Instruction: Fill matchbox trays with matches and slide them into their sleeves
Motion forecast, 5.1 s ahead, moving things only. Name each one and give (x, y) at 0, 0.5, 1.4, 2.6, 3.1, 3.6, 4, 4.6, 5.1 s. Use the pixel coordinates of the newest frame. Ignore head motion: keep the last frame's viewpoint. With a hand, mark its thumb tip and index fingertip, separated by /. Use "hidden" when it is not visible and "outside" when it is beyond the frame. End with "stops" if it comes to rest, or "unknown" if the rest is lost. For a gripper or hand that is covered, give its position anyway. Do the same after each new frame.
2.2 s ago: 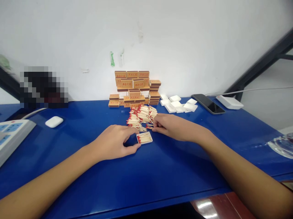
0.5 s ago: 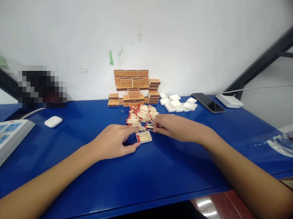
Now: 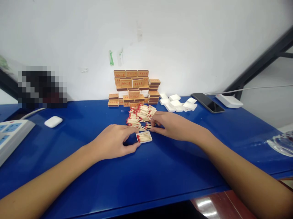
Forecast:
small bunch of red-tipped matches: (150, 127) (151, 129) (144, 136) (143, 137) hidden hidden hidden hidden hidden
right hand: (152, 129)/(155, 128) (158, 131)/(160, 132) (151, 138)/(151, 139) (148, 137)/(149, 140) (144, 137)/(146, 139) (145, 135)/(146, 139) (154, 128)/(157, 129) (147, 126)/(150, 127) (150, 126)/(152, 128)

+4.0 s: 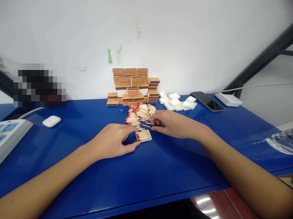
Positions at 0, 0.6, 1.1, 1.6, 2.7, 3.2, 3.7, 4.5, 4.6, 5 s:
white tray filled with matches: (144, 136) (144, 136) (144, 136) (144, 136) (148, 137) (144, 139) (143, 140) (146, 144) stops
red-tipped match: (146, 126) (146, 126) (148, 124) (147, 122) (153, 127) (145, 134) hidden hidden hidden hidden
left hand: (138, 142)/(139, 133) (137, 142)/(138, 134) (137, 143)/(139, 134) (137, 142)/(138, 134) (138, 142)/(142, 132) (137, 144)/(139, 136) (136, 145)/(138, 140) (138, 152)/(140, 145) (138, 151)/(139, 144) (137, 149)/(139, 142)
right hand: (153, 127)/(156, 128) (146, 125)/(149, 126) (149, 125)/(152, 127) (148, 127)/(151, 130) (157, 129)/(159, 130) (152, 136)/(154, 135) (148, 129)/(149, 132) (152, 126)/(156, 128) (153, 125)/(156, 127) (154, 128)/(159, 129)

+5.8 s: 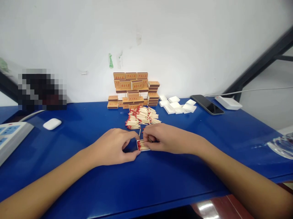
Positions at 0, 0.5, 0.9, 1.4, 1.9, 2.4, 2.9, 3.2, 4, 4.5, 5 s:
red-tipped match: hidden hidden hidden (149, 131) (149, 131) (155, 129) (145, 143) (144, 143) hidden hidden hidden
right hand: (148, 145)/(152, 146) (149, 141)/(148, 145) (150, 135)/(151, 138) (156, 134)/(158, 135) (154, 132)/(156, 134) (160, 131)/(162, 132) (154, 147)/(153, 146) (149, 142)/(151, 143) (145, 143)/(154, 144) (148, 141)/(149, 142) (146, 141)/(148, 143)

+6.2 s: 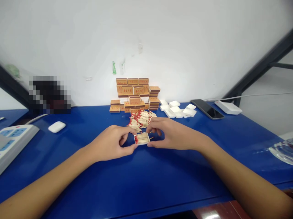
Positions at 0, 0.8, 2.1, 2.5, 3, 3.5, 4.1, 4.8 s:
white tray filled with matches: (142, 139) (144, 151) (144, 148) (147, 137) (150, 126) (148, 123) (146, 121) (145, 119)
orange matchbox sleeve: (155, 89) (155, 89) (134, 122) (132, 126) (131, 123) (133, 126) (131, 123) (131, 121)
left hand: (135, 145)/(137, 138) (137, 156)/(139, 148) (130, 130)/(128, 121) (129, 132)/(130, 122) (128, 132)/(129, 122) (129, 135)/(132, 124) (130, 127)/(131, 122) (129, 121)/(129, 124)
right hand: (150, 145)/(150, 137) (160, 88)/(161, 92) (141, 137)/(145, 131) (151, 146)/(150, 136) (156, 132)/(150, 122) (152, 130)/(149, 119) (149, 128)/(148, 117) (146, 126)/(147, 115)

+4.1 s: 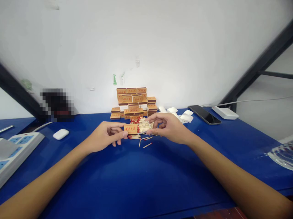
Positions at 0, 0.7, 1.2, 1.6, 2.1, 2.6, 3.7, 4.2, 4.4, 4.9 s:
white tray filled with matches: (144, 128) (143, 126) (142, 126) (143, 127) (143, 127) (140, 129) (138, 132) (135, 131) (116, 119) (115, 111)
orange matchbox sleeve: (130, 130) (130, 128) (130, 128) (130, 128) (130, 129) (132, 130) (138, 133) (134, 131) (116, 119) (115, 111)
left hand: (129, 133)/(130, 129) (128, 128)/(129, 130) (127, 128)/(129, 128) (128, 127)/(130, 131) (127, 126)/(129, 131) (128, 126)/(131, 127) (135, 131)/(138, 132) (133, 128)/(134, 128) (116, 116)/(113, 118) (112, 109)/(110, 111)
right hand: (147, 134)/(146, 124) (144, 132)/(145, 122) (144, 134)/(144, 124) (145, 133)/(138, 126) (144, 134)/(138, 122) (139, 136)/(137, 123) (135, 143)/(138, 114) (135, 143)/(140, 114) (142, 131)/(142, 113) (147, 125)/(145, 116)

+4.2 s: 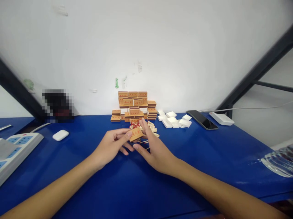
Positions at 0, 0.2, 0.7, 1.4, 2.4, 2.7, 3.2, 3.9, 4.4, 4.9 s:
white tray filled with matches: (136, 134) (117, 121) (115, 113) hidden hidden hidden hidden hidden hidden hidden
orange matchbox sleeve: (136, 134) (117, 121) (116, 113) stops
empty white matchbox tray: (167, 124) (167, 124) (167, 124) (167, 124) (135, 155) (134, 162) stops
red-tipped match: hidden hidden (140, 146) (140, 146) (140, 146) (140, 146) (141, 144) (146, 141) stops
left hand: (134, 132)/(135, 131) (118, 119)/(114, 120) (113, 111)/(110, 113) (121, 135)/(120, 132) (133, 161)/(132, 146) (131, 170)/(127, 159) (132, 169)/(129, 160) stops
right hand: (136, 146)/(142, 118) (143, 135)/(143, 116) (148, 129)/(146, 120) (168, 123)/(172, 125) (145, 160)/(144, 163) (145, 150)/(147, 152) (141, 147)/(144, 146) (152, 141)/(153, 144) (152, 142)/(153, 143) (150, 138)/(150, 142)

